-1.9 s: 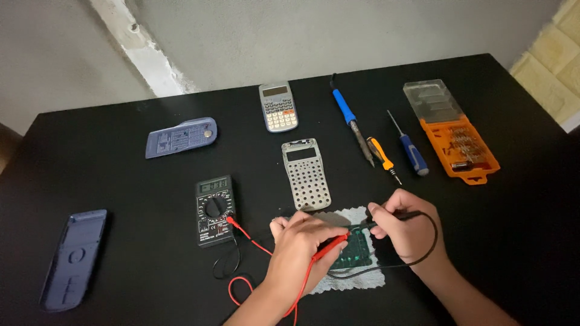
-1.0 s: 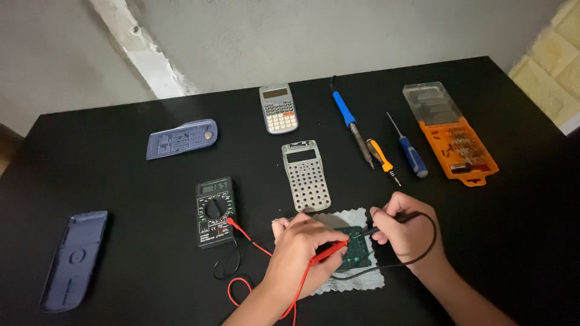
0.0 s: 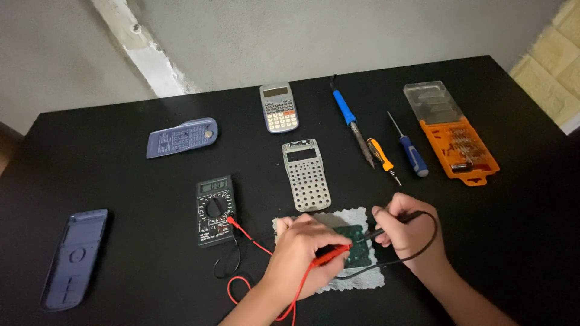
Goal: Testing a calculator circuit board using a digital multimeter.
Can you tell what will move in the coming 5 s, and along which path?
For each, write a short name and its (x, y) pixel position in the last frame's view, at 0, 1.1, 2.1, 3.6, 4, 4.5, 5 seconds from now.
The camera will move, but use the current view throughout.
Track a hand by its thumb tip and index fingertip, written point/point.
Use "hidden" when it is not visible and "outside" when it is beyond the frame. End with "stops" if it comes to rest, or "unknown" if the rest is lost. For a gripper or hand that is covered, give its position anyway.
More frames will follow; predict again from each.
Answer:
red multimeter probe: (332, 254) (332, 258) (331, 263) (332, 267) (332, 268) (324, 249) (322, 247)
black multimeter probe: (385, 228) (385, 229) (384, 234) (384, 240) (385, 240) (384, 221) (380, 225)
left hand: (340, 260)/(348, 250) (341, 261)/(347, 255) (341, 268)/(347, 261) (341, 277)/(350, 269) (341, 277)/(350, 269) (337, 256)/(345, 244) (332, 250)/(338, 243)
right hand: (377, 213)/(384, 226) (375, 214)/(383, 228) (374, 217)/(383, 233) (373, 225)/(382, 237) (374, 226)/(381, 237) (369, 210)/(380, 220) (365, 216)/(377, 225)

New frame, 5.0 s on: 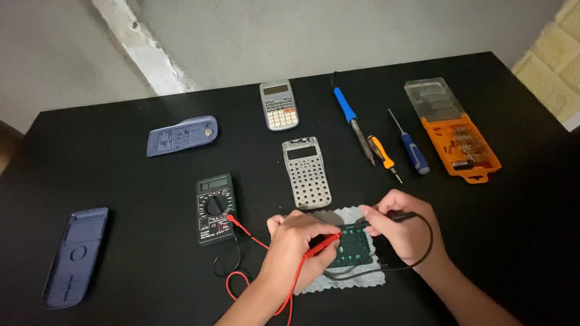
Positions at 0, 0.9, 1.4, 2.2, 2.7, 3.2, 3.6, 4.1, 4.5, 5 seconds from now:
left hand: (333, 247)/(339, 240) (334, 246)/(339, 238) (334, 246)/(340, 238) (334, 253)/(340, 245) (333, 252)/(341, 245) (334, 252)/(340, 244) (334, 255)/(342, 247) (336, 259)/(342, 252) stops

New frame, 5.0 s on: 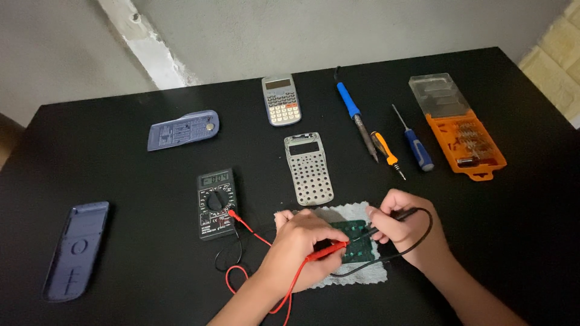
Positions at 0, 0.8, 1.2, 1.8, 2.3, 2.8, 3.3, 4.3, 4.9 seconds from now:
left hand: (338, 256)/(343, 249) (337, 255)/(343, 249) (338, 262)/(344, 256) (336, 261)/(343, 254) (335, 262)/(341, 258) (336, 264)/(342, 256) stops

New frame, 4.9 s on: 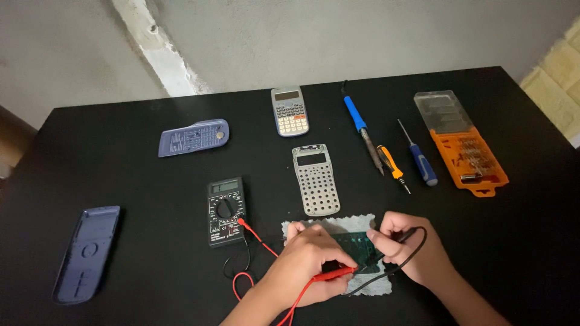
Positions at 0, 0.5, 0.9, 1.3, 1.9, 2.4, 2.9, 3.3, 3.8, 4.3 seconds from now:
red multimeter probe: (334, 273) (333, 275) (315, 254) (321, 255) (322, 255) (323, 255) (324, 255) (322, 255) stops
black multimeter probe: (389, 248) (388, 248) (384, 234) (383, 236) (383, 237) (383, 236) (384, 237) (384, 238) stops
left hand: (341, 283)/(350, 274) (342, 283)/(348, 274) (327, 257)/(332, 250) (331, 258)/(336, 250) (332, 258)/(339, 250) (333, 259)/(339, 249) (333, 259)/(339, 251) (333, 257)/(337, 251) (333, 265)/(340, 256) (331, 265)/(339, 258)
right hand: (371, 237)/(386, 249) (372, 236)/(388, 251) (372, 231)/(377, 238) (371, 233)/(378, 242) (371, 233)/(380, 242) (372, 233)/(381, 242) stops

